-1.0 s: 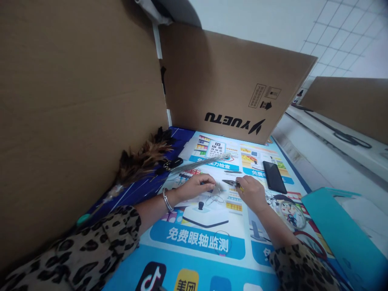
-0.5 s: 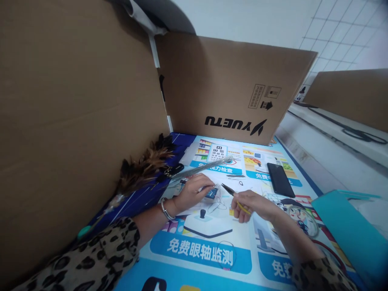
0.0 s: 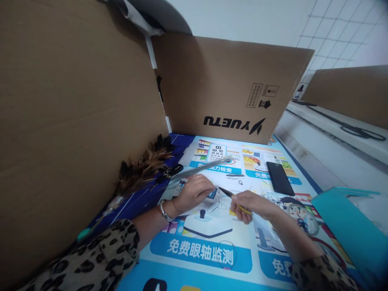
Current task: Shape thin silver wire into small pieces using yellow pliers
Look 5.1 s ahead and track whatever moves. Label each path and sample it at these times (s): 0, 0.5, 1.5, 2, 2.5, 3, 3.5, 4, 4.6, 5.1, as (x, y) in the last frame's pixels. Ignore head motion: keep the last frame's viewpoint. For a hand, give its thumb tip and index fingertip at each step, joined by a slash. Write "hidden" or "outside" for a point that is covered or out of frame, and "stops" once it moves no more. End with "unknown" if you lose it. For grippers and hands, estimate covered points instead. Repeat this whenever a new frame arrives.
right hand: (234, 196)/(233, 211) (233, 198)/(233, 209) (233, 202)/(234, 210) (234, 200)/(233, 206) (236, 200)/(232, 204) (236, 200)/(232, 204) (237, 199)/(233, 204) (235, 202)/(232, 205) (236, 200)/(232, 202) (233, 204)/(230, 205)

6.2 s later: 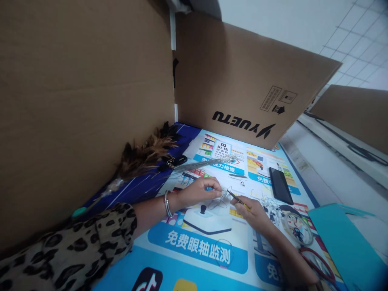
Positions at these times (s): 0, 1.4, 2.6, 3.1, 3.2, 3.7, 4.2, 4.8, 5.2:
thin silver wire piece: (224, 192) (222, 188) (222, 186) (221, 184) (220, 184) (221, 185) stops
left hand: (222, 193)/(221, 195) (219, 186)/(221, 190) (218, 188)/(220, 185) (218, 184)/(221, 181) (218, 183)/(220, 179) (219, 185)/(220, 183) (218, 184)/(220, 183) (216, 186)/(221, 184) (213, 190)/(223, 189)
right hand: (237, 205)/(232, 204) (236, 201)/(228, 213) (238, 198)/(228, 209) stops

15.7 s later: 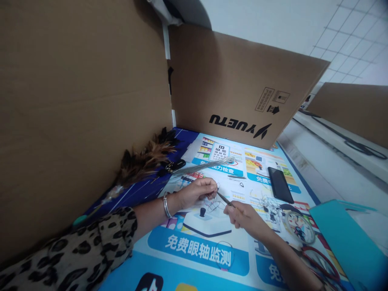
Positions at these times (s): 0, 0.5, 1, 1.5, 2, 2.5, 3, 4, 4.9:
yellow-handled pliers: (229, 203) (228, 204) (228, 204) (231, 201) (229, 202) (229, 201) (229, 202) (233, 202) (236, 200)
right hand: (230, 207)/(227, 216) (229, 207)/(228, 216) (228, 208)/(232, 218) (231, 204)/(228, 213) (231, 206)/(227, 214) (230, 206)/(228, 214) (230, 206)/(229, 215) (230, 205)/(232, 207) (234, 203)/(234, 205)

